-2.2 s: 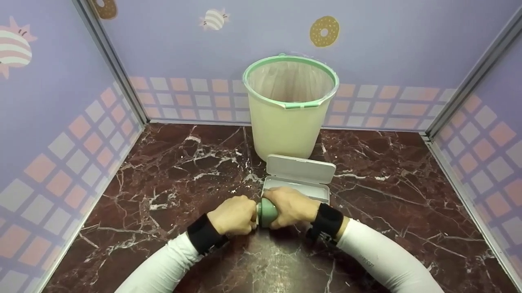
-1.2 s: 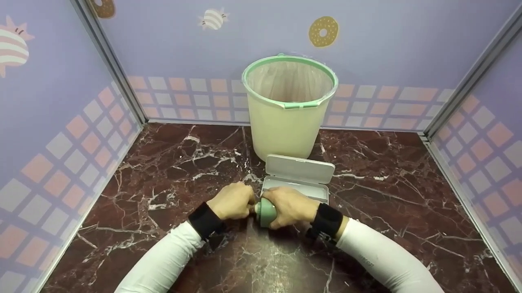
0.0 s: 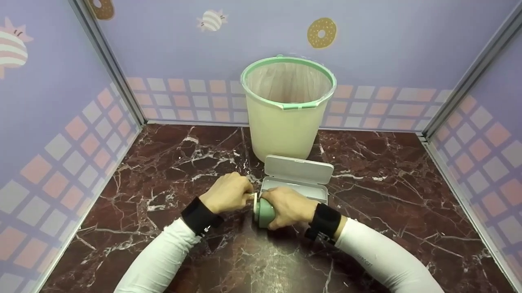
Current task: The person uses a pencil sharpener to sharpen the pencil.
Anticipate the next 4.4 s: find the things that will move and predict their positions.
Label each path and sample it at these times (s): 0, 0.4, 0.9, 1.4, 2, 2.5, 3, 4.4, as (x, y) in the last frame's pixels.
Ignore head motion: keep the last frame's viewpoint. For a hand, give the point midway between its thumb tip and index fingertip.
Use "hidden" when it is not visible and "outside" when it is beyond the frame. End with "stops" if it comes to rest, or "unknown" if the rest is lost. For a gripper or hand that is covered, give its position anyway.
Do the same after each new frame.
left hand: (245, 195) (242, 196) (243, 205) (243, 217) (244, 222) (244, 219) (242, 206) (239, 207)

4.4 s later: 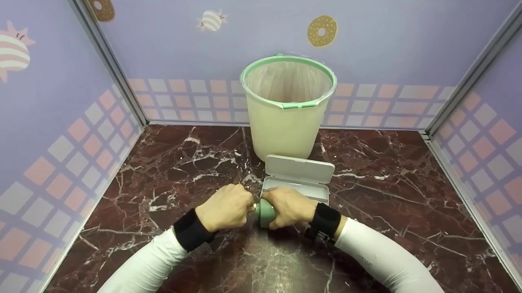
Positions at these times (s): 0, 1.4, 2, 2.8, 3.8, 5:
left hand: (240, 207) (245, 219) (244, 208) (246, 196) (244, 212) (246, 220)

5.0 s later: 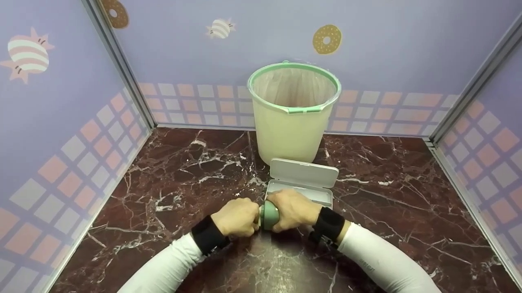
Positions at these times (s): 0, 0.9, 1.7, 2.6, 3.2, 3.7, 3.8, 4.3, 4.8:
left hand: (250, 222) (248, 201) (244, 200) (247, 221) (250, 218) (248, 204) (249, 201) (244, 197) (243, 212)

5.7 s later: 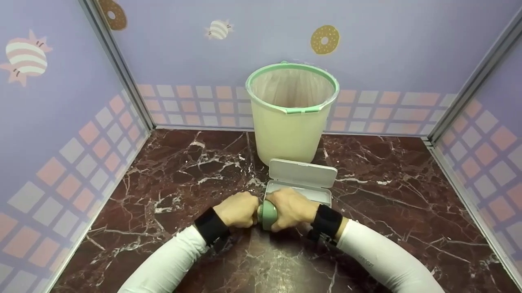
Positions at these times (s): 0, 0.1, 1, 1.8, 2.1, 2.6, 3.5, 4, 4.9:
left hand: (248, 215) (248, 211) (242, 205) (247, 211) (249, 198) (249, 214) (249, 213) (250, 210) (284, 215)
right hand: (270, 217) (270, 217) (270, 218) (270, 217) (269, 217) (270, 217) (269, 216) (274, 209) (289, 216)

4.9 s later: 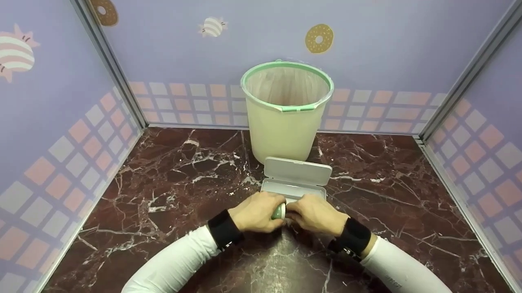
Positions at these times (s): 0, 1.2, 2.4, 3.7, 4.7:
blue pencil: hidden (291, 210) (295, 212) (319, 192) (316, 183)
right hand: (284, 213) (291, 213) (293, 214) (319, 195) (312, 189)

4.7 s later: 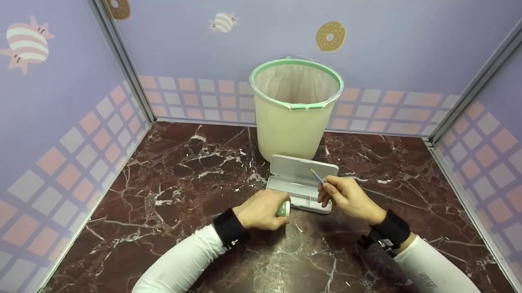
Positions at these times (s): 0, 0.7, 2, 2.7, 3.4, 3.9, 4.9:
blue pencil: (322, 182) (319, 187) (304, 184) (298, 190) stops
right hand: (318, 188) (316, 190) (301, 182) (299, 188) (297, 188) (296, 188) (302, 193)

